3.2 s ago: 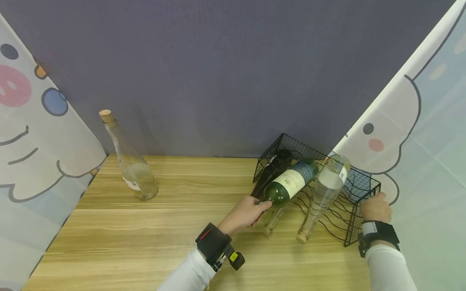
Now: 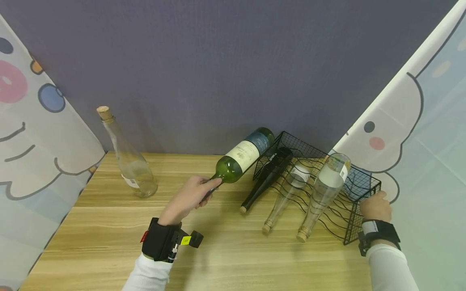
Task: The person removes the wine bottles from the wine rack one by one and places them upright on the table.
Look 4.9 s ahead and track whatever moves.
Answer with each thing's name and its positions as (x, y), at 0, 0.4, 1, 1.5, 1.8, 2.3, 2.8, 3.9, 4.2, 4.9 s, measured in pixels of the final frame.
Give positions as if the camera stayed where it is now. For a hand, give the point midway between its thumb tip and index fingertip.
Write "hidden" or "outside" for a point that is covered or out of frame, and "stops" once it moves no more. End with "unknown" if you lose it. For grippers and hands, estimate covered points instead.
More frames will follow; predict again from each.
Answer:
green wine bottle with cream and blue label: (240, 158) (229, 158) (218, 161) (214, 166) (212, 168) (212, 171) (210, 173) (211, 176) (211, 176) (211, 172)
left hand: (215, 191) (207, 188) (198, 188) (193, 192) (192, 193) (192, 195) (191, 196) (192, 199) (188, 195) (183, 182)

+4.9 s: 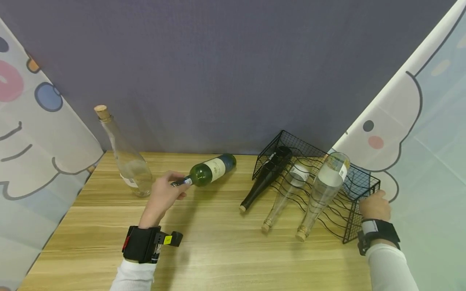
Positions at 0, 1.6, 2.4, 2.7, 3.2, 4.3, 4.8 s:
green wine bottle with cream and blue label: (210, 171) (201, 177) (198, 177) (198, 176) (197, 173) (195, 177) (194, 179)
left hand: (182, 182) (171, 175) (206, 190) (207, 191) (206, 179) (197, 167) (196, 160)

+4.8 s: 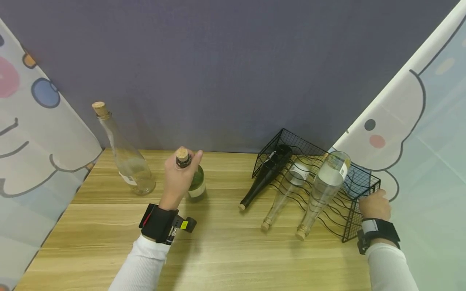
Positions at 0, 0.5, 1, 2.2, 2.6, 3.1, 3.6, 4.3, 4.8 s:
green wine bottle with cream and blue label: (193, 178) (192, 182) (192, 185) (191, 185) (187, 185) (181, 185) (172, 185) (160, 186) (146, 186)
left hand: (195, 159) (194, 155) (195, 157) (189, 158) (183, 157) (174, 156) (163, 156) (148, 155) (131, 155)

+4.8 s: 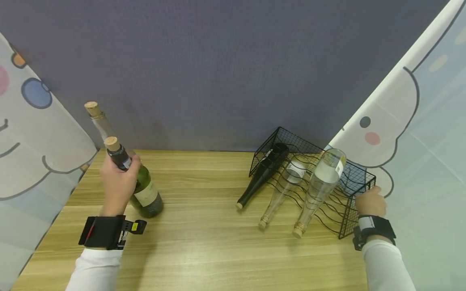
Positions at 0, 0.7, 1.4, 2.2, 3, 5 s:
green wine bottle with cream and blue label: (142, 187) (124, 188) (116, 188) (113, 186) (113, 186) (108, 184)
left hand: (126, 156) (103, 156) (91, 155) (85, 153) (87, 152) (214, 125)

